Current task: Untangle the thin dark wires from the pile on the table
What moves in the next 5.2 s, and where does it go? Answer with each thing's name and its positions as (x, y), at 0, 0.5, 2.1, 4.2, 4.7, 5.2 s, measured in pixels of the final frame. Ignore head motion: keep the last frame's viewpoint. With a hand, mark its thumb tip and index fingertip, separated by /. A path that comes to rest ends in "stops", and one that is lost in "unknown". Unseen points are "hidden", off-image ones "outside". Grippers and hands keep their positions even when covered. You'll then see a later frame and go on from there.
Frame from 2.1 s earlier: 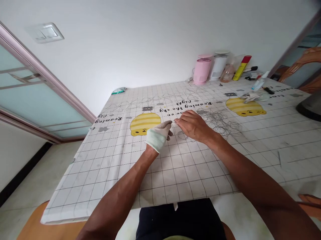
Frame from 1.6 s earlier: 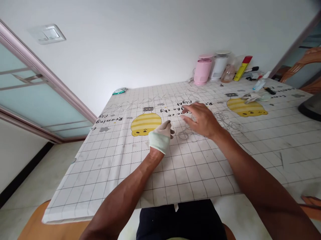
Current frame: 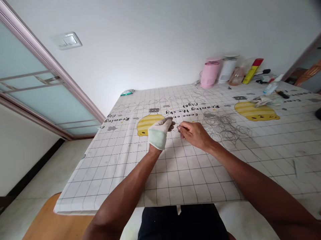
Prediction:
thin dark wire: (176, 124) (180, 120) (179, 127) (176, 126) (181, 120) (178, 124)
left hand: (171, 120)/(173, 119) (170, 119)/(174, 120) (177, 126)/(180, 129) (170, 129)/(173, 132) unknown
right hand: (177, 127)/(183, 135) (183, 119)/(189, 128) (180, 129)/(183, 135) (182, 127)/(182, 131) (189, 120)/(188, 124) (181, 125)/(180, 122)

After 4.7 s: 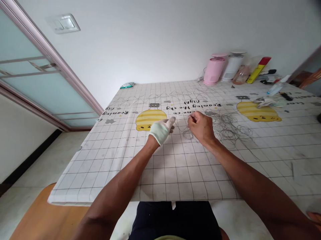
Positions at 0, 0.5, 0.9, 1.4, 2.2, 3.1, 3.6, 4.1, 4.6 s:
thin dark wire: (182, 117) (178, 121) (176, 121) (179, 120) (184, 116) (181, 119) (182, 111) (195, 106) (216, 94)
right hand: (190, 117)/(189, 121) (182, 121)/(181, 118) (181, 120)/(180, 127) (182, 118)/(182, 126) (187, 113)/(185, 120) (184, 116)/(184, 125) (191, 110)/(188, 115) (201, 106)/(197, 107) (221, 94)/(219, 95)

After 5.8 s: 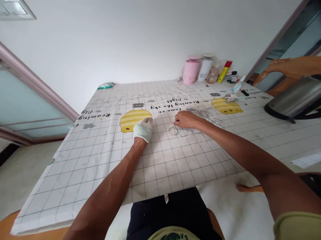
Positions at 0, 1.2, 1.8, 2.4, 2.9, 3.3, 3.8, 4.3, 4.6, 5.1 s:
thin dark wire: (175, 124) (188, 112) (164, 120) (167, 119) (169, 120) (171, 121) (172, 122) (172, 121) (168, 118) (168, 119)
left hand: (150, 121)/(154, 126) (163, 120)/(166, 123) (161, 117)/(164, 118) (166, 122)/(168, 128) unknown
right hand: (176, 123)/(181, 125) (191, 107)/(192, 111) (167, 124)/(166, 126) (169, 118)/(168, 116) (171, 118)/(171, 118) (173, 119)/(173, 119) (174, 121)/(174, 122) (174, 121)/(172, 118) (178, 116)/(171, 117) (175, 115)/(174, 121)

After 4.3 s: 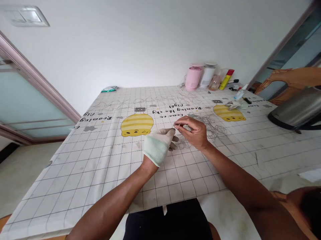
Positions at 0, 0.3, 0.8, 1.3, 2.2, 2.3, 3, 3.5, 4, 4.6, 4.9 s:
thin dark wire: (175, 127) (170, 124) (170, 125) (172, 123) (171, 130) (169, 129) (166, 131) (168, 129) (169, 128) (165, 118) (173, 121)
left hand: (174, 129)/(178, 132) (163, 123)/(169, 128) (164, 123)/(165, 123) (163, 122)/(165, 128) (167, 135)/(166, 138) (165, 134)/(165, 137) (164, 128)/(164, 130) (163, 130)/(167, 127) (161, 133)/(167, 130) (150, 117)/(154, 118) (164, 125)/(164, 120)
right hand: (176, 127)/(174, 124) (180, 122)/(174, 123) (178, 122)/(176, 128) (178, 121)/(179, 125) (176, 124)/(177, 128) (177, 123)/(175, 128) (169, 131)/(171, 141) (171, 131)/(171, 134) (172, 128)/(173, 133) (175, 123)/(176, 128) (177, 121)/(178, 126)

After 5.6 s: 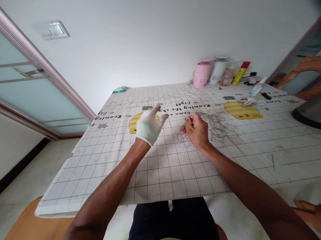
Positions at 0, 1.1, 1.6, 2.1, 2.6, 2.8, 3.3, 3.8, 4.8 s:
thin dark wire: (180, 117) (173, 127) (171, 128) (171, 126) (174, 125) (172, 125) (169, 121) (177, 121) (109, 118)
left hand: (166, 116)/(166, 113) (165, 130)/(169, 129) unknown
right hand: (186, 117)/(187, 123) (178, 126)/(179, 128) (176, 128)/(176, 134) (177, 128)/(176, 132) (179, 126)/(178, 130) (179, 126)/(178, 131) (179, 125)/(178, 129) (179, 121)/(178, 124) (109, 114)/(110, 112)

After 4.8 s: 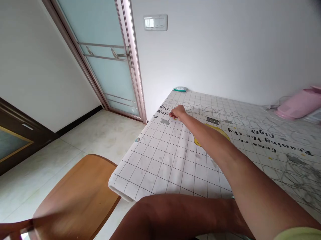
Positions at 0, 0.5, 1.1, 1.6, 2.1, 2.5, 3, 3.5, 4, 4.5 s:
thin dark wire: hidden hidden hidden hidden (286, 173) outside (274, 174) (264, 164) (264, 169) (270, 176)
right hand: (171, 111)/(173, 109) (170, 111)/(173, 111) (269, 131)/(274, 134) (302, 169)/(306, 176) (289, 174)/(296, 179) outside (283, 181)/(289, 195) (275, 167)/(272, 162) (278, 170)/(268, 164) (276, 175)/(275, 173)

